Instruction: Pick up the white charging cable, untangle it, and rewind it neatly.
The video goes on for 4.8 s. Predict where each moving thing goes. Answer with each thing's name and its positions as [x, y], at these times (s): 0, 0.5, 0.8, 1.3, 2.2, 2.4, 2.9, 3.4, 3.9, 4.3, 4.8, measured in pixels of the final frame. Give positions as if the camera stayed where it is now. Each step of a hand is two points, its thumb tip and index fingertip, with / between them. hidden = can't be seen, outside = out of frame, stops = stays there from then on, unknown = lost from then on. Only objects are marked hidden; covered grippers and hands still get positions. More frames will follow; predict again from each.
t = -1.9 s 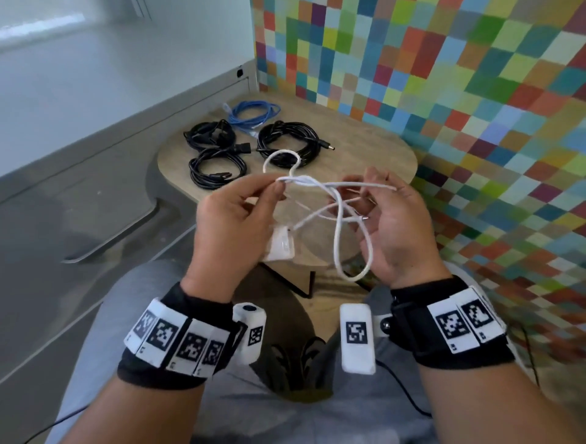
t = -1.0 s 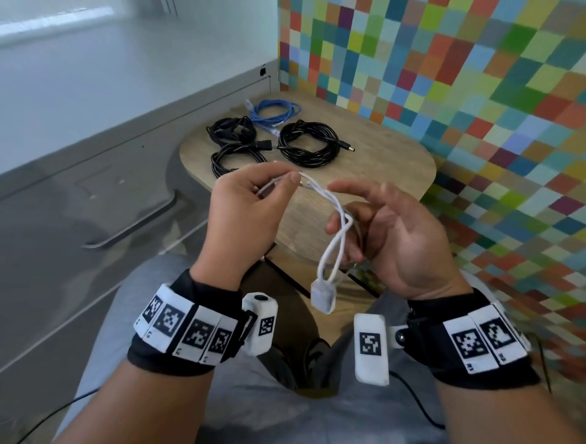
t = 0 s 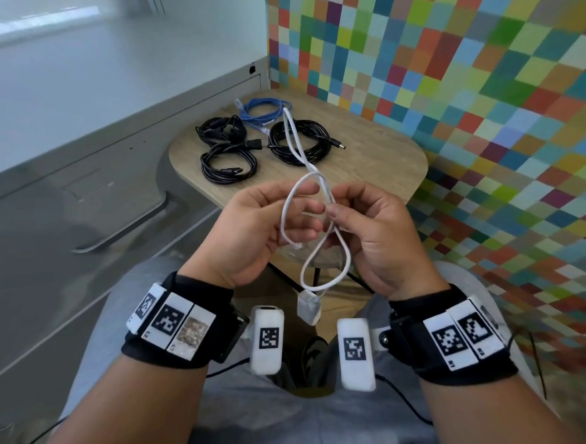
white charging cable with plug adapter: [327, 197] [308, 202] [306, 202] [309, 196] [319, 213] [324, 196] [338, 181] [322, 193] [323, 185] [316, 196] [330, 179]
left hand: [304, 202]/[317, 194] [311, 205]/[308, 219] [311, 207]/[310, 217] [314, 200]/[311, 207] [308, 200]/[310, 199] [303, 185]/[311, 179] [303, 192]/[312, 181] [315, 201]/[316, 211] [308, 212]/[312, 231] [307, 189]/[304, 210] [304, 208]/[308, 213]
right hand: [327, 209]/[328, 196] [315, 212]/[309, 197] [318, 212]/[308, 191] [326, 205]/[315, 175] [316, 224]/[324, 214] [325, 205]/[324, 191] [344, 190]/[343, 187] [328, 199]/[327, 194] [333, 195]/[337, 187] [321, 201]/[324, 197] [346, 190]/[345, 174]

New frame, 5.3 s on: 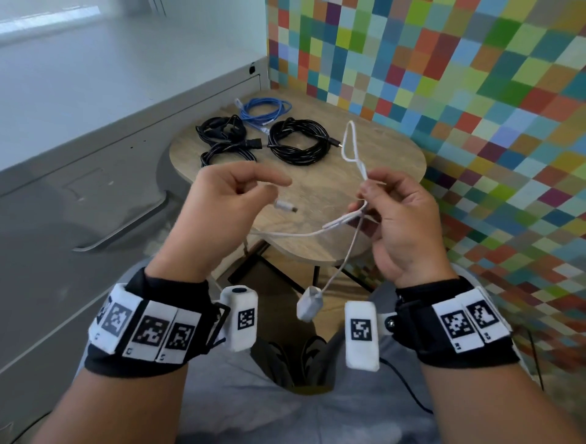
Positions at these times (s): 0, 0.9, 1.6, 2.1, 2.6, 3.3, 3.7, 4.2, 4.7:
white charging cable with plug adapter: [348, 217] [297, 210] [280, 199] [288, 200] [288, 203] [270, 181] [262, 175] [299, 189] [305, 192]
left hand: [276, 186]/[291, 183] [282, 178]/[292, 173] [263, 161]/[273, 153] [274, 171]/[284, 162] [281, 176]/[291, 170] [237, 154]/[253, 148] [224, 144]/[232, 140] [293, 181]/[296, 163] [300, 192]/[286, 151]
right hand: [361, 186]/[365, 174] [313, 219]/[311, 198] [297, 241]/[294, 235] [305, 243]/[302, 220] [287, 254]/[295, 246] [374, 178]/[361, 191] [344, 223]/[337, 207] [320, 210]/[310, 202] [325, 211]/[314, 198]

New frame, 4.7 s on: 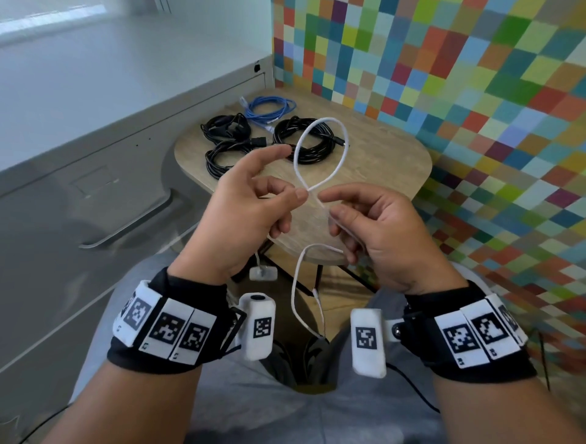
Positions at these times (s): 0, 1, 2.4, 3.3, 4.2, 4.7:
white charging cable with plug adapter: [309, 190] [312, 169] [304, 182] [309, 173] [284, 136] [282, 181]
left hand: [305, 191]/[292, 150] [290, 172]/[283, 164] [274, 167]/[266, 160] [271, 179]/[276, 213] [212, 128]/[241, 136] [253, 160]/[285, 143]
right hand: [330, 209]/[319, 197] [383, 199]/[396, 123] [338, 194]/[322, 198] [366, 202]/[344, 184] [348, 199]/[345, 198] [316, 227]/[305, 222]

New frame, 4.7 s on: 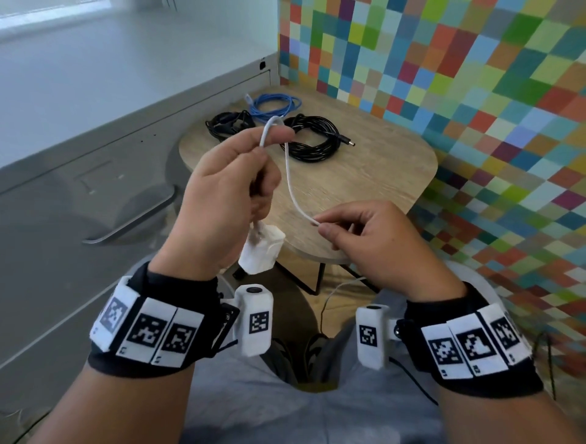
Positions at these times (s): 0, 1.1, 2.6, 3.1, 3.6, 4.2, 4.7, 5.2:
white charging cable with plug adapter: [288, 179] [324, 196] [318, 192] [321, 205] [317, 179] [311, 161] [317, 202] [303, 201]
left hand: [259, 157]/[292, 141] [311, 187]/[303, 233] [312, 194]/[318, 217] [310, 193]/[323, 229] [275, 154]/[297, 170] [300, 175]/[314, 187] [309, 201]/[305, 221] [288, 187]/[303, 211]
right hand: [321, 225]/[311, 221] [338, 195]/[335, 198] [312, 221]/[312, 221] [335, 204]/[329, 198] [360, 183]/[355, 180] [309, 227]/[301, 227] [304, 223]/[324, 218] [317, 217]/[323, 220]

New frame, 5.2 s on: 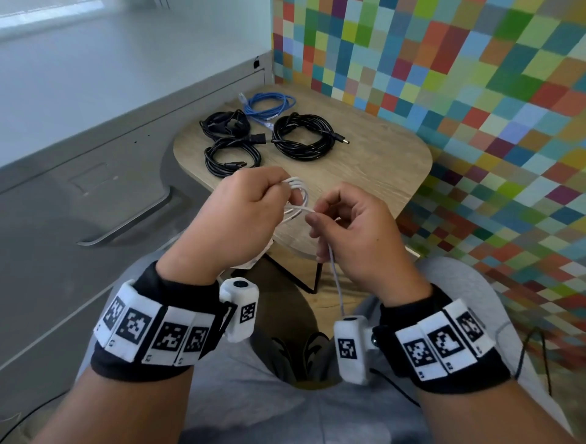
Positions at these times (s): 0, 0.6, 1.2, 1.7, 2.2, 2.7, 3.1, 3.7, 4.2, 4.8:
white charging cable with plug adapter: [297, 200] [294, 200] [319, 188] [313, 184] [315, 183] [312, 178] [307, 179] [267, 166] [305, 158] [320, 162]
left hand: [282, 186]/[296, 210] [272, 174]/[273, 205] [299, 173]/[285, 203] [282, 160]/[282, 188] [287, 165]/[289, 192] [287, 160]/[289, 190] [284, 156]/[282, 187] [233, 146]/[242, 171] [263, 142]/[274, 167] [285, 153]/[300, 179]
right hand: [311, 216]/[317, 218] [311, 203]/[304, 184] [328, 196]/[326, 187] [349, 183]/[347, 172] [326, 197]/[322, 181] [313, 197]/[321, 176] [326, 195]/[329, 192] [348, 197]/[342, 186] [335, 189]/[333, 178] [324, 189]/[315, 181]

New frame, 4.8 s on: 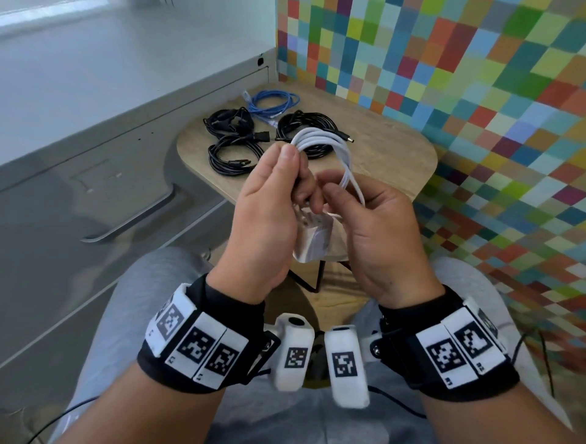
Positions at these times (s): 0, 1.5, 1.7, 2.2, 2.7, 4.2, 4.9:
white charging cable with plug adapter: [325, 160] [333, 173] [339, 187] [327, 167] [332, 170] [342, 158] [334, 170]
left hand: [290, 150]/[305, 177] [307, 163]/[321, 186] [312, 172]/[326, 187] [300, 161]/[314, 170] [307, 163]/[308, 172] [317, 170]/[326, 189] [314, 173]/[325, 162]
right hand: [329, 188]/[320, 179] [357, 175]/[346, 164] [353, 177]/[334, 170] [333, 190]/[351, 171] [352, 185]/[358, 185] [338, 174]/[359, 174] [351, 173]/[336, 186]

